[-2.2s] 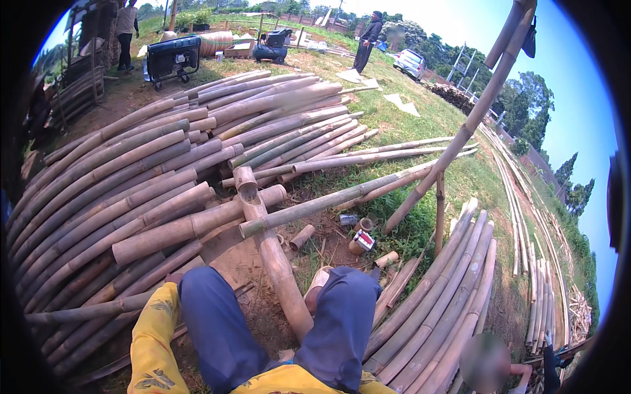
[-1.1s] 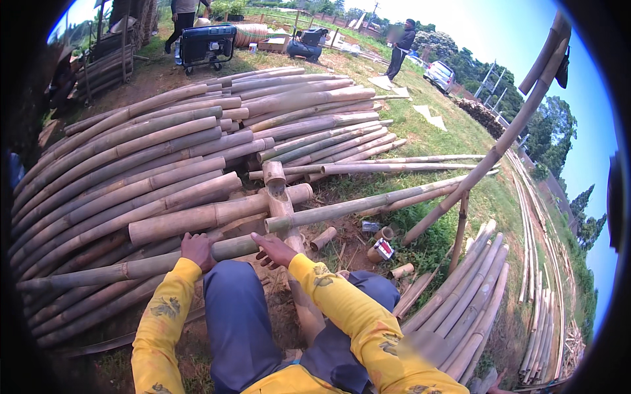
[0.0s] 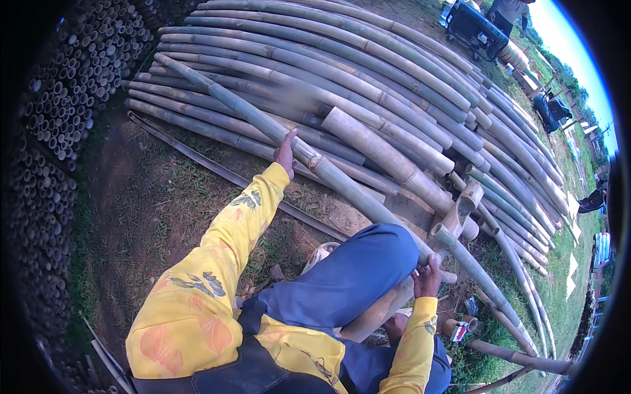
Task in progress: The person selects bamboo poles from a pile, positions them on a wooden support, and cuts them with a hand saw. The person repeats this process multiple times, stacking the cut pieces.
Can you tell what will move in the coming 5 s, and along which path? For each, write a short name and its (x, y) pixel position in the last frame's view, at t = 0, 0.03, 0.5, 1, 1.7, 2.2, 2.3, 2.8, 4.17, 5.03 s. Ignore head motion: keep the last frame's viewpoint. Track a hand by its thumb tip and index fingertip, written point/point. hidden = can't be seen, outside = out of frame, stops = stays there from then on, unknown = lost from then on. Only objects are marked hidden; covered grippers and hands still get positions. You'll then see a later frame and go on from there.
short grey-green bamboo pole: (286, 141) (290, 140) (286, 158) (269, 164) (289, 171) (297, 182) (300, 185) (274, 182) (377, 201) (377, 201)
long grey-green bamboo pole: (488, 286) (488, 286) (488, 286) (488, 286) (488, 286) (488, 286) (488, 286) (488, 286) (488, 286) (495, 299)
thin split bamboo strip: (232, 177) (232, 177) (232, 177) (232, 177) (249, 185) (245, 218) (255, 221) (226, 204) stops
left hand: (296, 130)/(296, 138) (298, 130)/(298, 137) (287, 145)/(288, 149) (279, 159)/(279, 162) (258, 200)/(261, 183) (244, 223)/(248, 214) (253, 216)/(253, 207) (257, 166)/(267, 170) (373, 225)/(377, 207) (461, 246)/(459, 236)
right hand: (433, 256)/(428, 252) (435, 256)/(430, 252) (430, 257)/(424, 254) (424, 253)/(417, 251) (414, 242)/(408, 242) (407, 242)/(402, 243) (407, 243)/(402, 243) (408, 264)/(402, 258) (445, 290)/(458, 272) (429, 380)/(437, 380)

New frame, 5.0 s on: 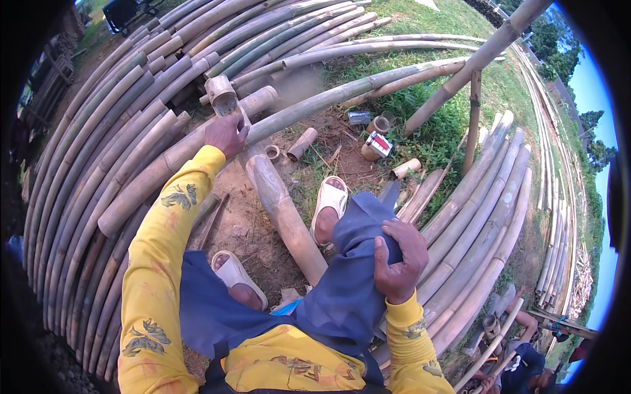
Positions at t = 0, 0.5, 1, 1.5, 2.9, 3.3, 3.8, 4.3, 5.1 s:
long grey-green bamboo pole: (350, 91) (373, 80) (372, 79) (316, 84) (266, 123) (304, 107) (250, 122) (212, 164) (213, 168)
left hand: (248, 128)/(239, 126) (285, 136)/(271, 117) (281, 134)/(271, 123) (169, 182)/(161, 163) (182, 156)/(175, 158) (294, 136)/(281, 112) (249, 134)/(241, 124) (112, 263)/(105, 246) (170, 242)/(161, 241)
right hand: (379, 240)/(387, 229) (387, 236)/(392, 225) (373, 238)/(383, 225) (375, 238)/(386, 223) (379, 233)/(387, 216) (386, 241)/(397, 223) (384, 237)/(388, 218) (384, 220)/(388, 204) (330, 194)/(329, 171)

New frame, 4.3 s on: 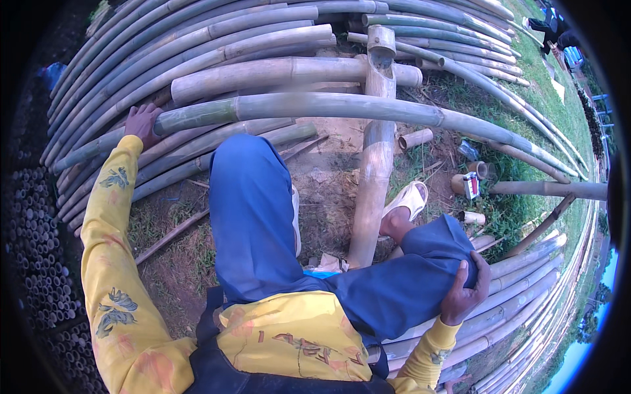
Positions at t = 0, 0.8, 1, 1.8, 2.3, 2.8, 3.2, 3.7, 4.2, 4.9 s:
long grey-green bamboo pole: (340, 104) (333, 107) (338, 104) (340, 104) (287, 113) (228, 137) stops
thin split bamboo strip: (182, 229) (182, 229) (182, 229) (182, 229) (182, 229) (201, 221) (180, 234) (140, 200) (122, 154) (120, 143)
left hand: (157, 135)/(159, 115) (239, 149)/(230, 142) (282, 90)/(281, 82) (313, 118)/(308, 98) (266, 139)/(252, 118) (227, 208)/(224, 194) (235, 208)/(231, 195) (197, 185)/(193, 173) (137, 144)/(137, 134) (137, 134)/(134, 122)
right hand: (466, 263)/(476, 253) (453, 220)/(466, 203) (431, 203)/(443, 187) (432, 237)/(450, 213) (434, 226)/(444, 201) (378, 147)/(371, 135) (306, 161)/(291, 145) (329, 170)/(317, 151) (285, 133)/(266, 110) (288, 111)/(264, 90)

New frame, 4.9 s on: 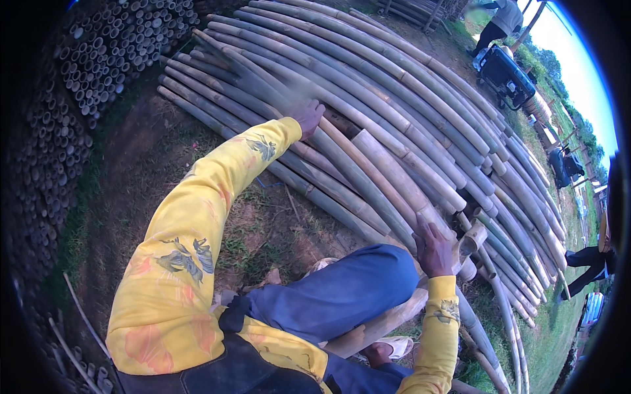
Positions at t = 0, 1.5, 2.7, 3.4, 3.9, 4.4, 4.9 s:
long grey-green bamboo pole: (396, 223) (430, 257) (441, 278) (441, 268) (442, 265) (441, 262) (438, 258)
thin split bamboo strip: (320, 122) (375, 163) (403, 224) (403, 207) (404, 204) (402, 201) (399, 195)
hand saw: hidden hidden (337, 384) (438, 321) (397, 288) (390, 295) (389, 290)
left hand: (309, 122)/(316, 112) (368, 213)/(374, 200) (370, 201)/(379, 189) (372, 214)/(381, 199) stops
right hand: (414, 236)/(419, 212) (383, 392)/(396, 393) (321, 376)/(326, 381) (392, 361)/(395, 364) (360, 318)/(364, 322) (349, 325)/(353, 329) (349, 321)/(363, 317)

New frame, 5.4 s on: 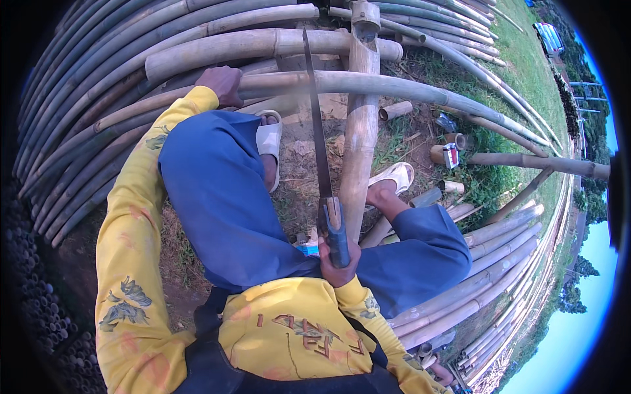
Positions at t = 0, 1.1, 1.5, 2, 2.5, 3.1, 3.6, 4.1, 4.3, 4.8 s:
long grey-green bamboo pole: (315, 82) (330, 86) (303, 82) (291, 96) (291, 96) (291, 96) (313, 79) (357, 75) (356, 73) (362, 77)
thin split bamboo strip: (160, 100) (169, 95) (152, 105) (106, 134) (122, 116) (145, 181) (75, 191) stops
hand saw: (322, 167) (326, 109) (320, 96) (324, 81) (330, 96) (325, 99) (321, 101) (356, 101) (360, 102) (360, 134)
left hand: (236, 102)/(232, 83) (245, 97)/(242, 81) (241, 103)/(238, 84) (268, 91)/(258, 73) (270, 82)/(251, 69) (217, 146)/(217, 141) (193, 114)/(189, 86) (221, 104)/(215, 84) (228, 104)/(219, 83) (223, 102)/(220, 80)
right hand: (321, 237)/(328, 218) (318, 178)/(322, 168) (320, 170)/(323, 171) (331, 158)/(335, 160) (332, 157)/(335, 162) (321, 164)/(326, 165) (316, 167)/(321, 162) (350, 160)/(355, 164) (356, 164)/(359, 163) (354, 198)/(358, 196)

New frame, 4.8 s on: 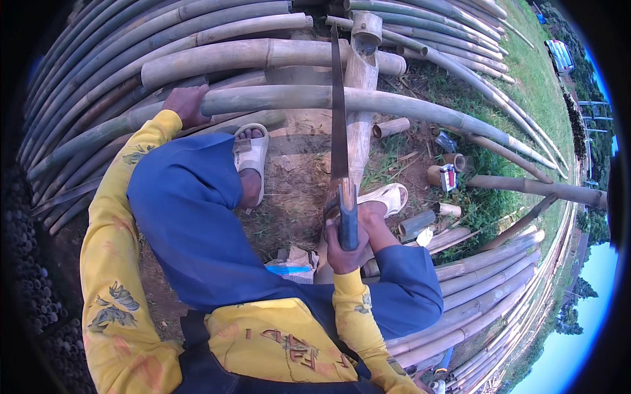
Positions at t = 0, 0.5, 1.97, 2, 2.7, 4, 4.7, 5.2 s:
long grey-green bamboo pole: (320, 97) (326, 97) (339, 105) (335, 105) (325, 95) (332, 100) stops
hand saw: (339, 153) (340, 135) (350, 113) (346, 111) (340, 211) (342, 121) (342, 192) (340, 189)
left hand: (206, 115)/(203, 93) (207, 117)/(203, 94) (210, 111)/(208, 86) (208, 113)/(207, 89) (203, 118)/(199, 97) (206, 88)/(197, 94) stops
right hand: (329, 221)/(333, 218) (330, 213)/(334, 211) (338, 173)/(345, 179) (337, 181)/(342, 186) (332, 278)/(339, 261) (333, 188)/(339, 181) (335, 260)/(342, 246) (332, 258)/(341, 240)

